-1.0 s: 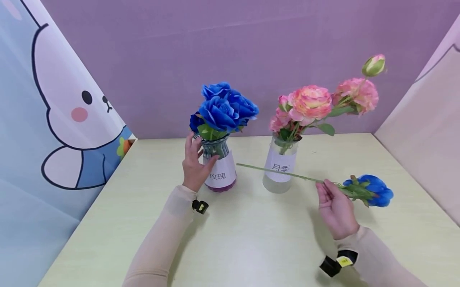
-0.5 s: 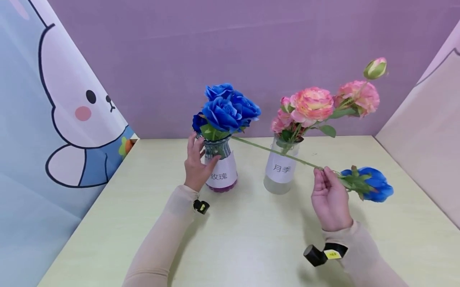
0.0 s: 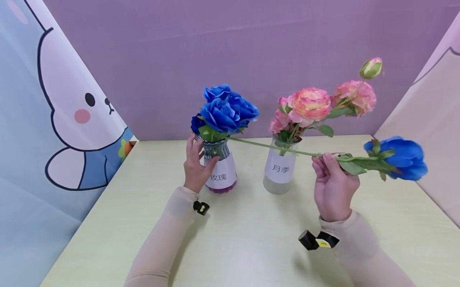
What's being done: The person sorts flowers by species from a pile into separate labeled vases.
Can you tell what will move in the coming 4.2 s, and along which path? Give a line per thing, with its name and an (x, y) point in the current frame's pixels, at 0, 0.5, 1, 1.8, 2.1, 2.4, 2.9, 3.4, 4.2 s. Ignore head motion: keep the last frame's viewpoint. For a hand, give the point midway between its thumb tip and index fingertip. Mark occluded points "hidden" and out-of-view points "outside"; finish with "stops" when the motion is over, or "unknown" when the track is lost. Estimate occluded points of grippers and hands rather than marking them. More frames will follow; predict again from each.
blue rose with long green stem: (367, 163) (376, 128) (357, 104) (258, 55) (245, 48) (240, 34) (227, 51) (213, 51) (233, 50)
right hand: (326, 153) (324, 133) (311, 112) (240, 95) (231, 90) (231, 79) (224, 90) (214, 81) (224, 89)

